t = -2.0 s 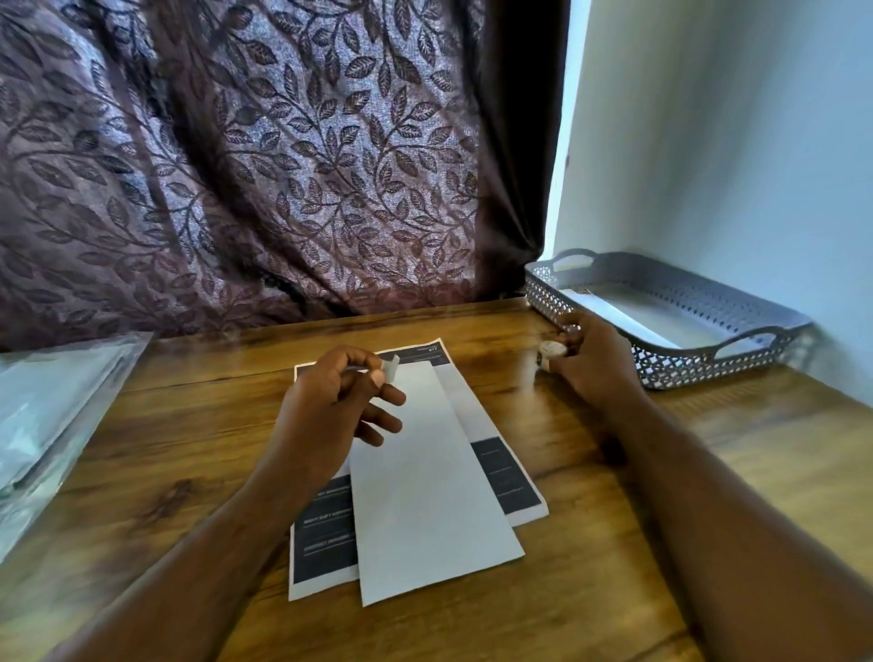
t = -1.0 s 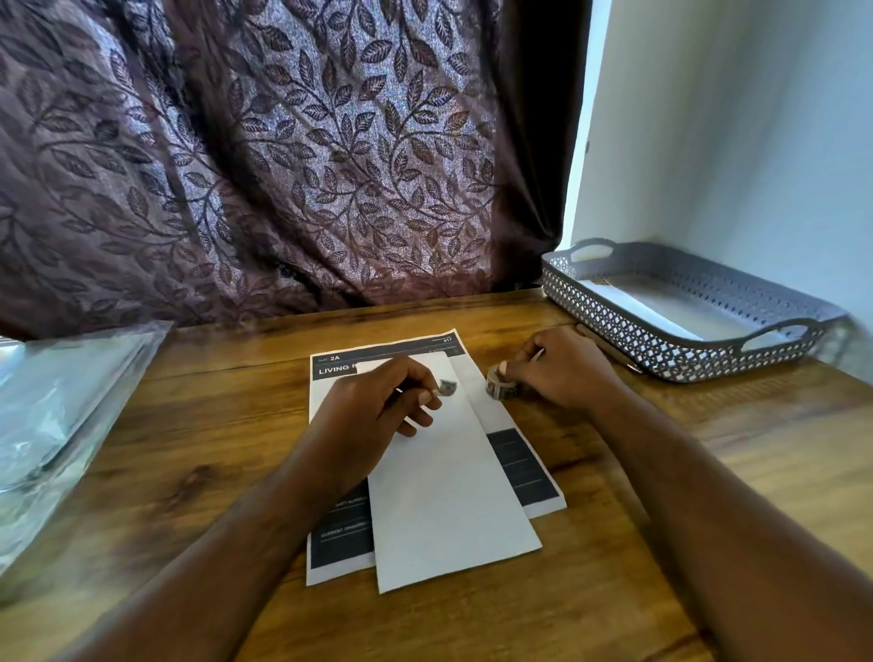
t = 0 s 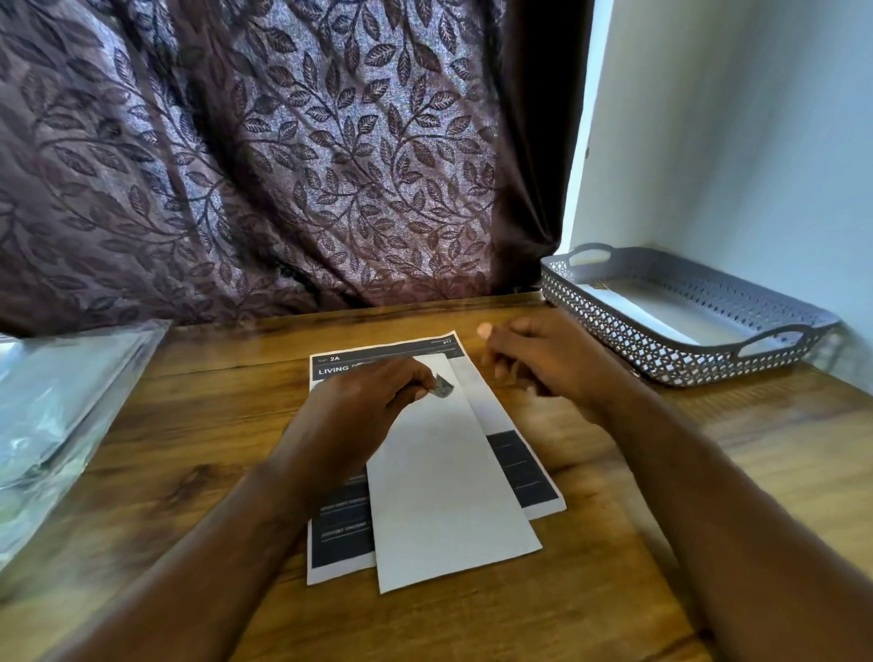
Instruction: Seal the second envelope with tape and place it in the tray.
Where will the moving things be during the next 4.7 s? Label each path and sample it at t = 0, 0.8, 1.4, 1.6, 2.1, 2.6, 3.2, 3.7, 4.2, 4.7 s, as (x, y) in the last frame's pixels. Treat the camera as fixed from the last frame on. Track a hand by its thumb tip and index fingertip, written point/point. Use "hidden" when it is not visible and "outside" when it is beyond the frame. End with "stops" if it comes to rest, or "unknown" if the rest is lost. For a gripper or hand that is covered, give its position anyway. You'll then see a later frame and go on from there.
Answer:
long white envelope: (443, 471) (441, 473) (465, 512) stops
left hand: (418, 393)/(429, 379) (437, 427)/(421, 379) (454, 445)/(428, 390) (453, 444)/(427, 386) (454, 443)/(425, 385) (440, 421)/(437, 381) (442, 424)/(438, 385) (443, 408)/(432, 394) stops
right hand: (480, 329)/(490, 365) (472, 368)/(468, 379) (437, 374)/(464, 380) (433, 381)/(459, 382) (428, 382)/(450, 384) (434, 380)/(456, 380) (419, 371)/(457, 375) (442, 380)/(466, 363) (442, 383)/(462, 366) (437, 378)/(464, 364)

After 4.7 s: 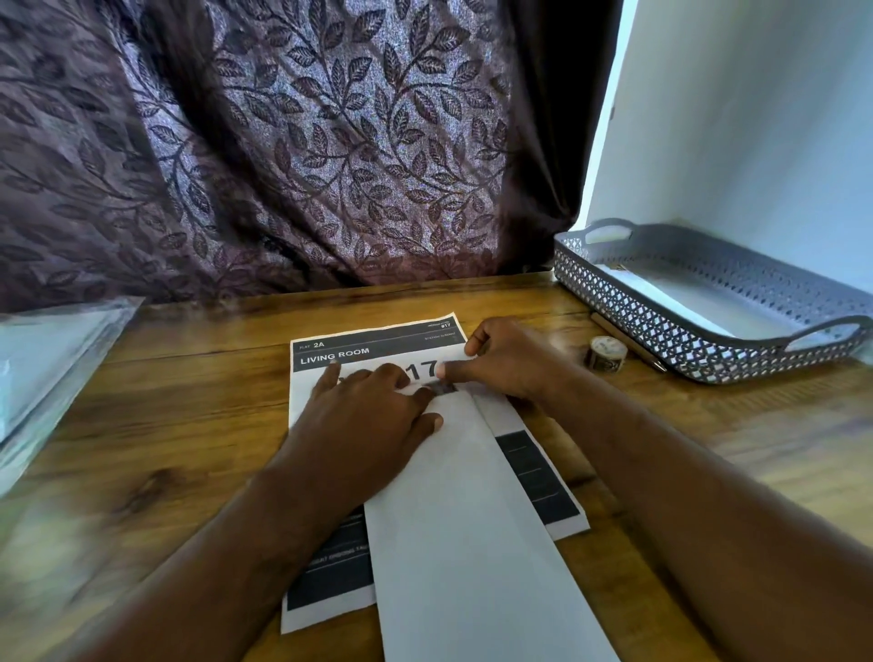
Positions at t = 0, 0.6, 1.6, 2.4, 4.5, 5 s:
small piece of patterned tape: (441, 388) (439, 385) (436, 367) (424, 270) hidden (617, 265)
long white envelope: (461, 525) (465, 528) (463, 495) (456, 406) hidden (664, 300)
left hand: (438, 411)/(433, 379) (438, 406)/(433, 373) (364, 375)/(365, 338) (399, 367)/(409, 346) unknown
right hand: (436, 369)/(466, 353) (447, 381)/(461, 349) (448, 355)/(461, 349) (457, 332)/(453, 346) unknown

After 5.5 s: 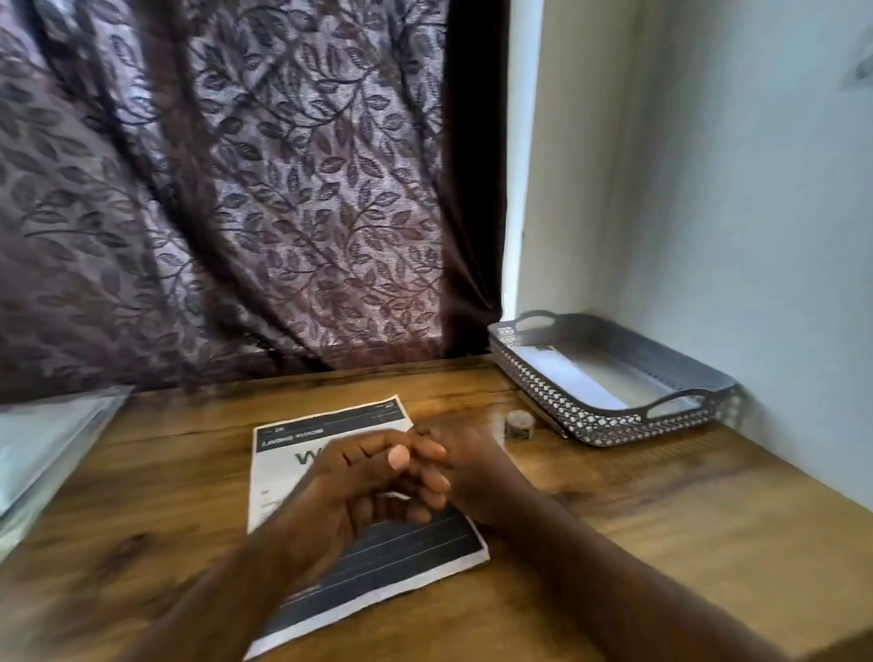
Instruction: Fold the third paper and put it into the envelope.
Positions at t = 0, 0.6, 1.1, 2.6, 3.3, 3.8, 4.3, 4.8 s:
printed paper sheet marked WS 17: (355, 525) (330, 514) (332, 514) (333, 512) (336, 512) (347, 540) (331, 532) (281, 533)
left hand: (416, 462)/(436, 460) (287, 456)/(259, 423) (288, 461)/(260, 419) (246, 437)/(256, 427) (266, 442)/(269, 436) (300, 443)/(304, 447) (270, 439)/(272, 445) (305, 438)/(307, 414)
right hand: (414, 458)/(408, 444) (401, 437)/(402, 434) (394, 413)/(400, 415) (408, 416)/(393, 413) (396, 424)/(382, 408) (328, 444)/(328, 451) (393, 433)/(393, 441) (357, 425)/(353, 430)

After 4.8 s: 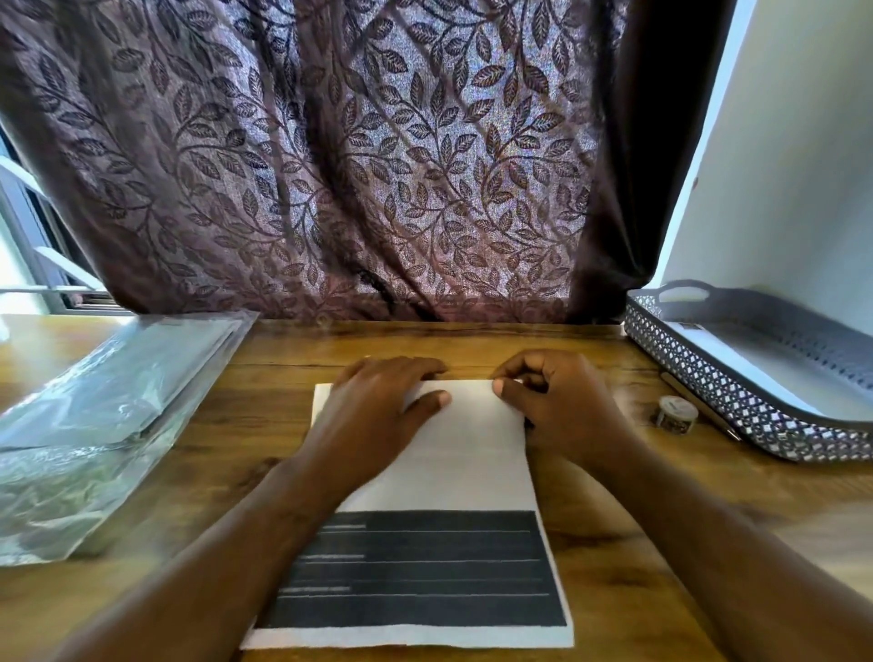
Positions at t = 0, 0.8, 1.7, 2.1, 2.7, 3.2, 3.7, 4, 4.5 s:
printed paper sheet marked WS 17: (426, 489) (463, 479) (479, 425) (469, 425) (473, 447) (488, 481) (460, 456) (433, 446) (440, 444)
left hand: (443, 389)/(443, 363) (383, 382)/(383, 389) (393, 388)/(398, 375) (373, 381)/(391, 374) (402, 392)/(407, 383) (431, 396)/(435, 393) (399, 385)/(401, 383) (409, 367)/(413, 351) (411, 372)/(411, 387)
right hand: (495, 384)/(494, 388) (525, 385)/(525, 386) (543, 375)/(536, 358) (553, 386)/(528, 389) (526, 386)/(520, 371) (474, 402)/(481, 418) (532, 401)/(525, 400) (493, 384)/(495, 391) (504, 380)/(504, 386)

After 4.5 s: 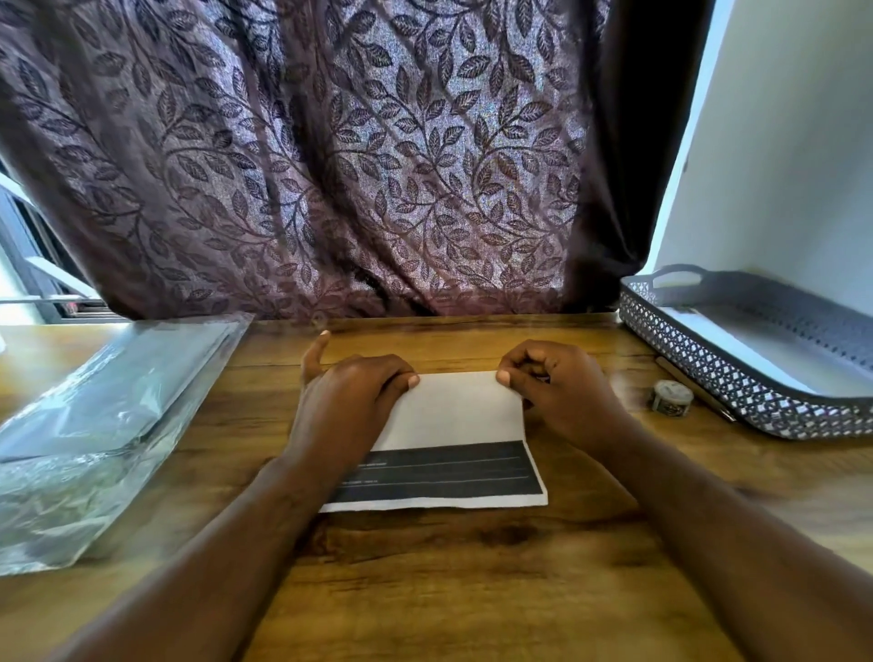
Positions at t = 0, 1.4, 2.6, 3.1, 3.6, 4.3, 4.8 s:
printed paper sheet marked WS 17: (439, 437) (433, 364) (536, 341) (486, 347) (423, 337) (447, 330) (472, 390)
left hand: (407, 367)/(408, 382) (358, 364)/(373, 349) (455, 369)/(451, 342) (427, 366)/(423, 343) (432, 348)/(432, 331) (358, 332)/(372, 325) (385, 394)/(379, 347)
right hand: (501, 371)/(500, 377) (519, 407)/(506, 347) (462, 365)/(452, 351) (565, 317)/(540, 316) (505, 347)/(492, 341) (523, 346)/(509, 338) (544, 363)/(545, 367)

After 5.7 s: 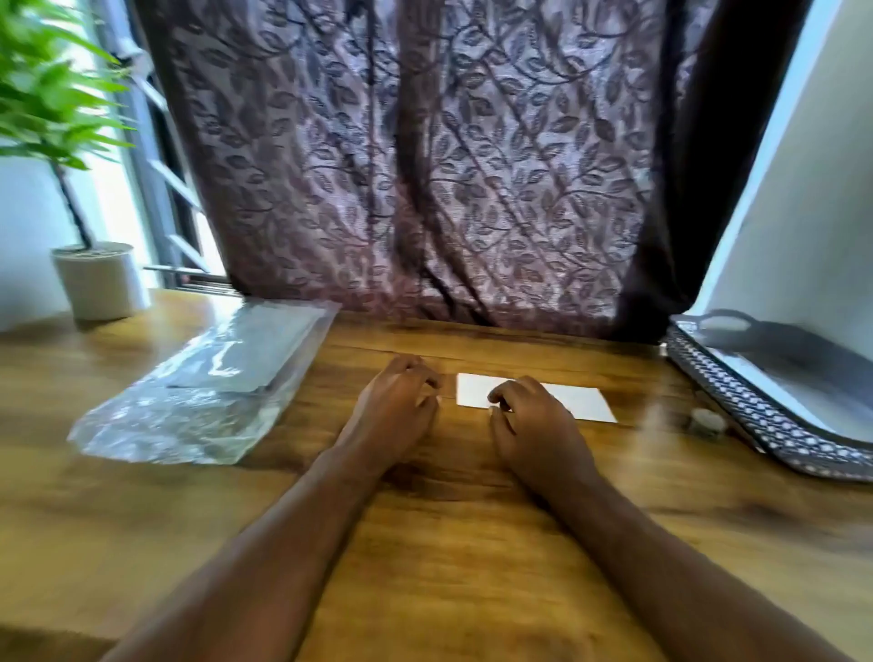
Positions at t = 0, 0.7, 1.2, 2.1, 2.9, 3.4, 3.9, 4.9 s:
long white envelope with yellow flap strip: (245, 348) (245, 348) (245, 348) (193, 355) (386, 275) (448, 427) (429, 499) (422, 430)
left hand: (434, 395)/(439, 380) (126, 435)/(96, 390) (119, 434)/(102, 387) (102, 434)/(97, 406) (209, 348)/(233, 367) (428, 386)/(432, 367) (490, 432)/(497, 412) (460, 377)/(451, 386)
right hand: (495, 412)/(492, 403) (142, 463)/(138, 445) (142, 436)/(161, 425) (82, 407)/(105, 409) (404, 207)/(378, 191) (447, 502)/(424, 464) (503, 382)/(507, 371) (543, 393)/(539, 358)

